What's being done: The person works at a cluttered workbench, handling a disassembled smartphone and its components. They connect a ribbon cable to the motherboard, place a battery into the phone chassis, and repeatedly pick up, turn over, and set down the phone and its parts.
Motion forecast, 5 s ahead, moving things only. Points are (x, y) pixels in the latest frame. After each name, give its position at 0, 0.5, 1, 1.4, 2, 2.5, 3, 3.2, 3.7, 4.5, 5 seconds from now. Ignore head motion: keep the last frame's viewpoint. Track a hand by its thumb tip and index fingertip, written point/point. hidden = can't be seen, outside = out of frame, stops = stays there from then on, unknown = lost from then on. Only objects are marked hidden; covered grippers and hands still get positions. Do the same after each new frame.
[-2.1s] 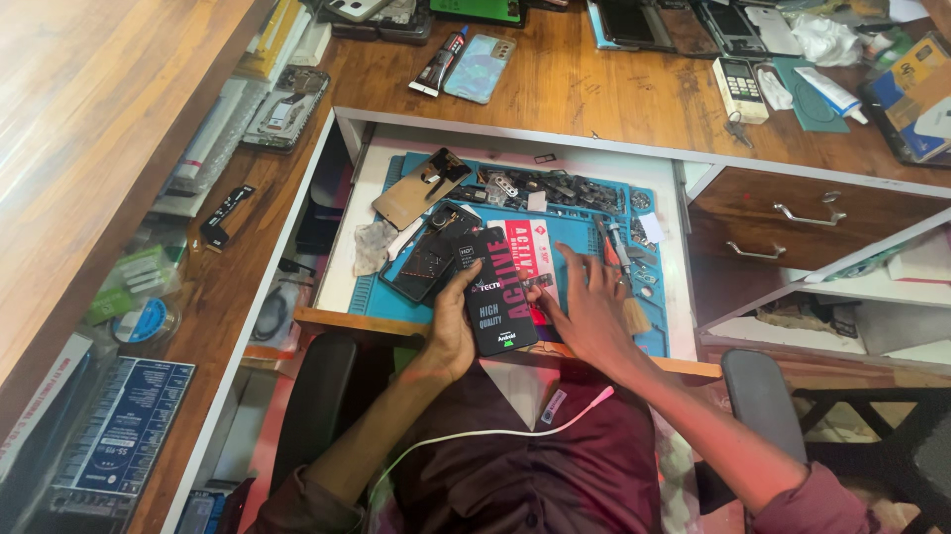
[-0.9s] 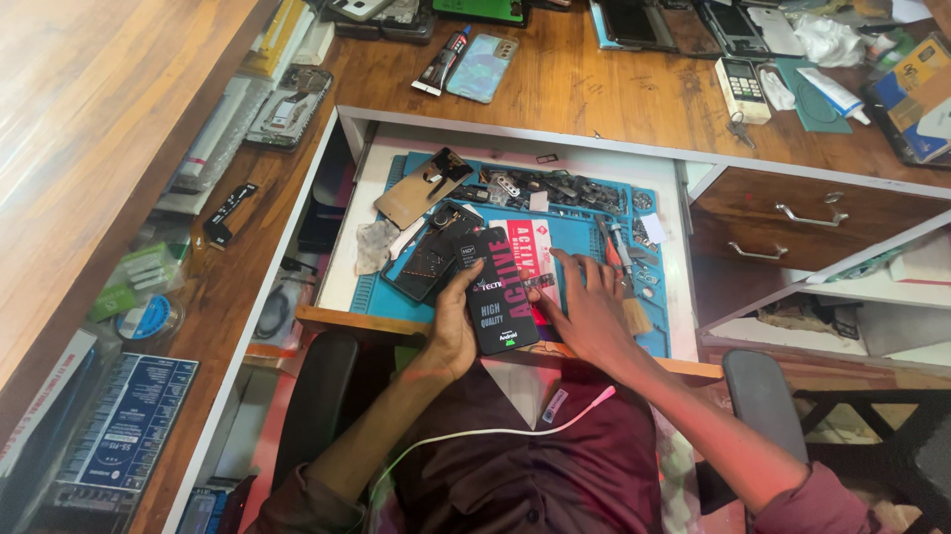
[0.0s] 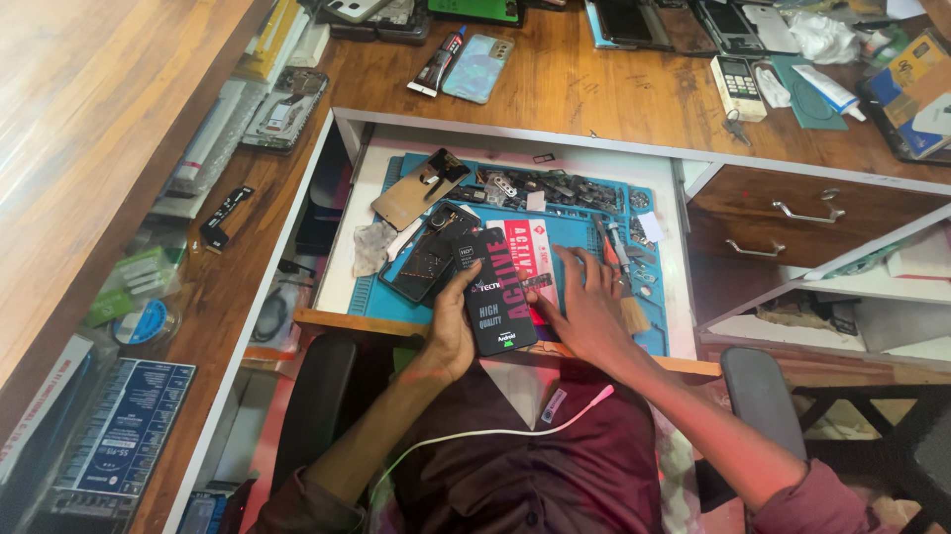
smartphone with back cover removed: (495, 291) (496, 290) (496, 290) (495, 289) (496, 289) (494, 292) (494, 290) (494, 291) (476, 275) (466, 264) (468, 266)
left hand: (474, 263)/(510, 266) (476, 261)/(515, 263) (476, 260)/(516, 267) (476, 259)/(518, 267) (475, 263)/(498, 261) (474, 263)/(499, 261) (474, 263)/(497, 262) (474, 264)/(499, 263) (443, 239)/(484, 237) (430, 228)/(460, 215) (434, 232)/(466, 222)
right hand: (530, 297)/(562, 247) (542, 288)/(566, 242) (536, 294)/(555, 242) (540, 289)/(559, 241) (560, 276)/(569, 266) (562, 285)/(563, 260) (568, 284)/(572, 242) (566, 287)/(570, 240) (563, 285)/(563, 253) stops

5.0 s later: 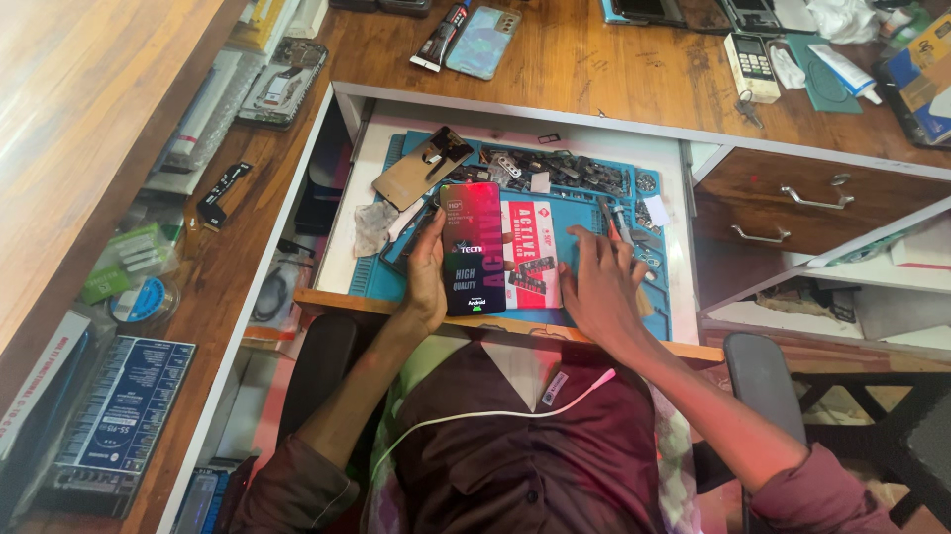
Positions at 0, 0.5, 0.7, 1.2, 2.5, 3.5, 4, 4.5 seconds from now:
smartphone with back cover removed: (473, 249) (473, 255) (467, 255) (425, 246) (516, 264) (514, 277) (522, 275) (549, 241)
left hand: (438, 214)/(470, 204) (480, 241)/(491, 235) (464, 245)/(480, 241) (380, 210)/(479, 196) (523, 245)/(518, 230) (515, 248)/(518, 239) (519, 238)/(516, 228) (513, 229)/(508, 216)
right hand: (564, 271)/(570, 236) (566, 271)/(573, 232) (564, 272)/(569, 239) (576, 238)/(588, 204) (518, 302)/(517, 255) (513, 309)/(534, 297) (523, 304)/(532, 290) (550, 271)/(548, 247)

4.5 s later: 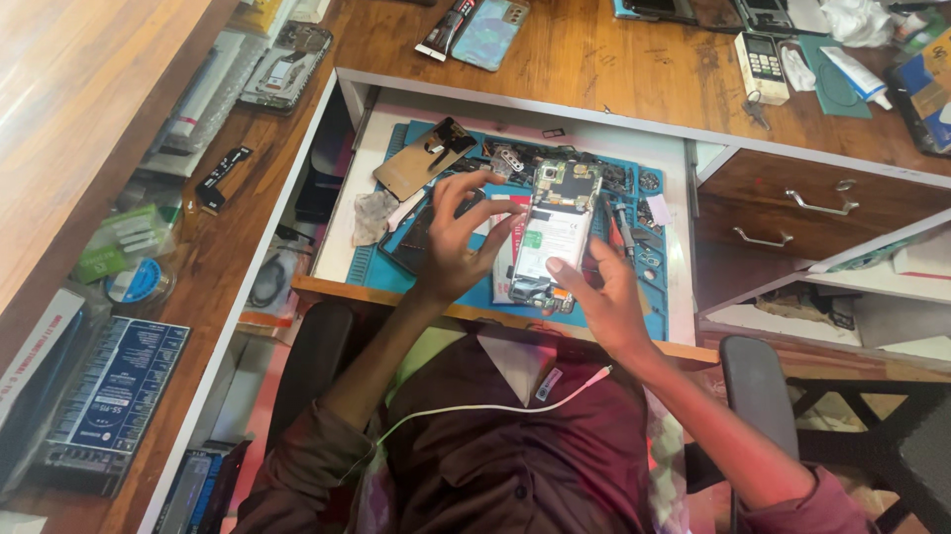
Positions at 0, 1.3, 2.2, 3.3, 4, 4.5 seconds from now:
smartphone with back cover removed: (554, 234) (542, 237) (540, 236) (539, 240) stops
left hand: (518, 221)/(514, 207) (521, 220)/(520, 209) (522, 220)/(520, 208) (511, 216)/(509, 216) (513, 226)/(505, 228) (509, 221)/(503, 227)
right hand: (553, 265)/(552, 241) (532, 280)/(541, 254) (526, 286)/(541, 262) stops

